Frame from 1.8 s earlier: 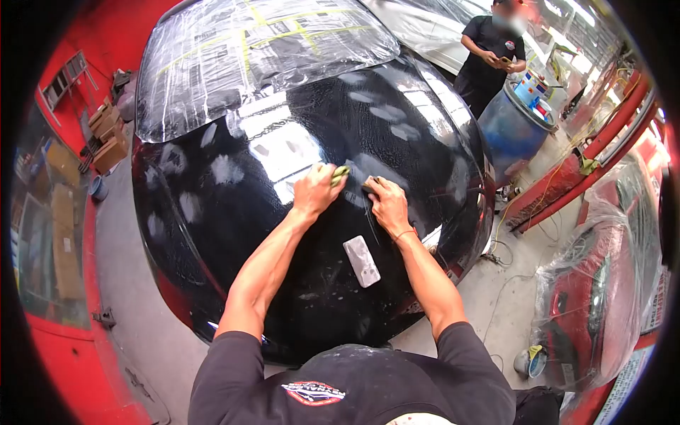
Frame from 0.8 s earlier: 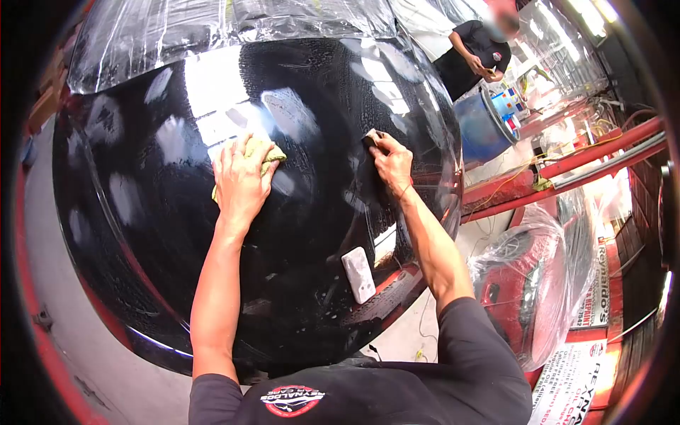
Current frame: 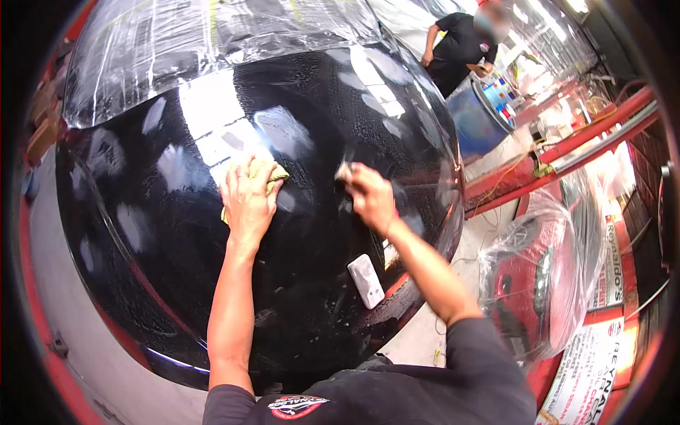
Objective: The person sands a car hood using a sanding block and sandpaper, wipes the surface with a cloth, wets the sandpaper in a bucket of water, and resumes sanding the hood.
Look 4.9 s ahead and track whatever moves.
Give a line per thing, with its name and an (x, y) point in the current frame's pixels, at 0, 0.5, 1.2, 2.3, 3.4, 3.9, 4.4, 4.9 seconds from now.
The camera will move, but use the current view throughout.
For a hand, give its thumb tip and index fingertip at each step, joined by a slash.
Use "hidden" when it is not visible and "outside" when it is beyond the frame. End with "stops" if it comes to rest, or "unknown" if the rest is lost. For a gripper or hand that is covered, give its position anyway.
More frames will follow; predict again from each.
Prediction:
yellow-green cloth: (258, 178) (261, 174) (259, 177) (258, 179) (260, 178) (263, 178) (257, 200) (251, 200)
small sanding block with sandpaper: (343, 173) (352, 167) (348, 192) (396, 168) (368, 221) (354, 168) (340, 228) (358, 151)
left hand: (277, 182)/(272, 164) (276, 184)/(271, 165) (276, 183)/(271, 164) (277, 183)/(271, 165) (280, 184)/(274, 167) (283, 187)/(278, 169) (271, 212)/(263, 180) (267, 216)/(253, 185)
right hand: (350, 183)/(349, 174) (357, 179)/(353, 167) (362, 202)/(349, 191) (395, 176)/(395, 165) (377, 229)/(371, 218) (360, 179)/(356, 167) (355, 236)/(343, 230) (362, 163)/(355, 155)

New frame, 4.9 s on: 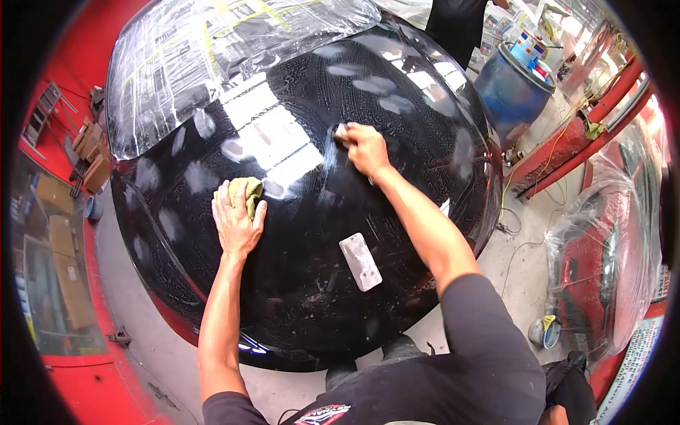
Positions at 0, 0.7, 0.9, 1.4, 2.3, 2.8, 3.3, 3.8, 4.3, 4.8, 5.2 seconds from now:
small sanding block with sandpaper: (342, 134) (328, 131) (332, 189) (395, 142) (426, 188) (411, 223) (421, 168) (402, 228) (407, 159) (380, 197) (359, 168)
right hand: (349, 145)/(340, 139) (336, 141)/(327, 134) (343, 200)/(334, 193) (398, 152)/(393, 142) (427, 200)/(426, 186) (420, 236)/(411, 223) (426, 182)/(420, 170) (413, 238)/(403, 226) (415, 173)/(404, 162) (397, 208)/(381, 197) (376, 177)/(361, 170)

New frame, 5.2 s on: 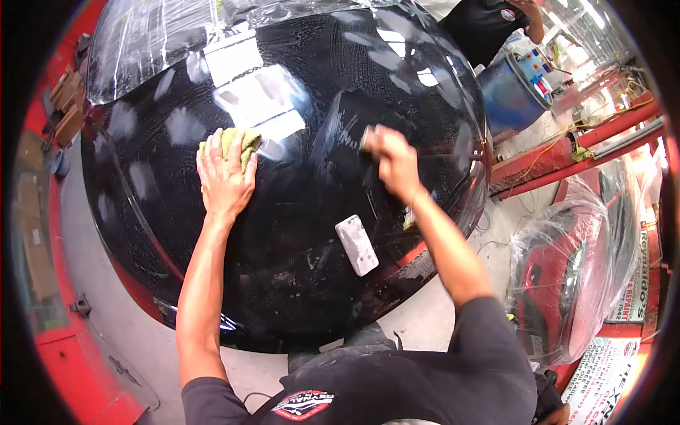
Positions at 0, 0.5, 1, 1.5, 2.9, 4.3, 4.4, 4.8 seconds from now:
small sanding block with sandpaper: (369, 140) (353, 117) (340, 120) (353, 122) (337, 155) (397, 227) (421, 187) (431, 148)
right hand: (384, 153)/(371, 143) (358, 133)/(351, 122) (349, 136)/(339, 125) (359, 140)/(348, 130) (346, 165)/(338, 156) (408, 224)/(405, 211) (424, 202)/(420, 189) (435, 161)/(431, 148)

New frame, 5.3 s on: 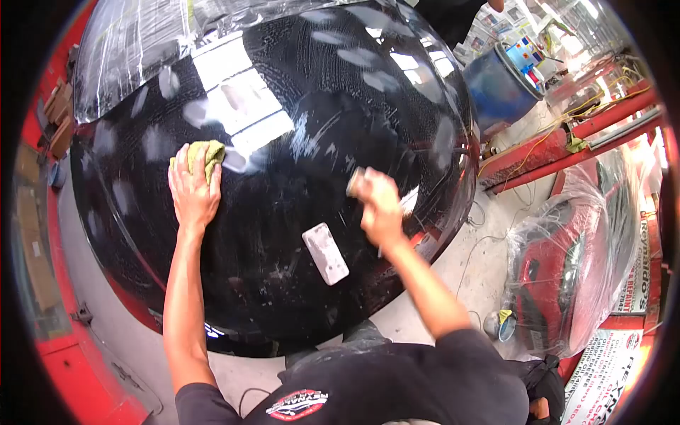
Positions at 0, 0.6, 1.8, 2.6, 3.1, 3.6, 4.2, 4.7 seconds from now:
yellow-green cloth: (203, 156) (199, 158) (193, 175) stops
small sanding block with sandpaper: (357, 183) (336, 99) (292, 170) (302, 167) (308, 165) (325, 99) (284, 178) (310, 100)
black-framed glasses: hidden hidden hidden outside (130, 359) (128, 339) (112, 330) (101, 310)
left hand: (214, 166)/(203, 145) (214, 168)/(201, 147) (120, 380)/(99, 354) outside (125, 350)/(127, 345) (122, 308)/(129, 308) (118, 294)/(124, 298) (111, 283)/(119, 289)
right hand: (370, 193)/(361, 179) (341, 107)/(333, 100) (307, 181)/(295, 171) (335, 141)/(327, 130) (321, 177)/(311, 167) (330, 108)/(324, 98) (305, 179)/(285, 170) (314, 111)/(307, 101)

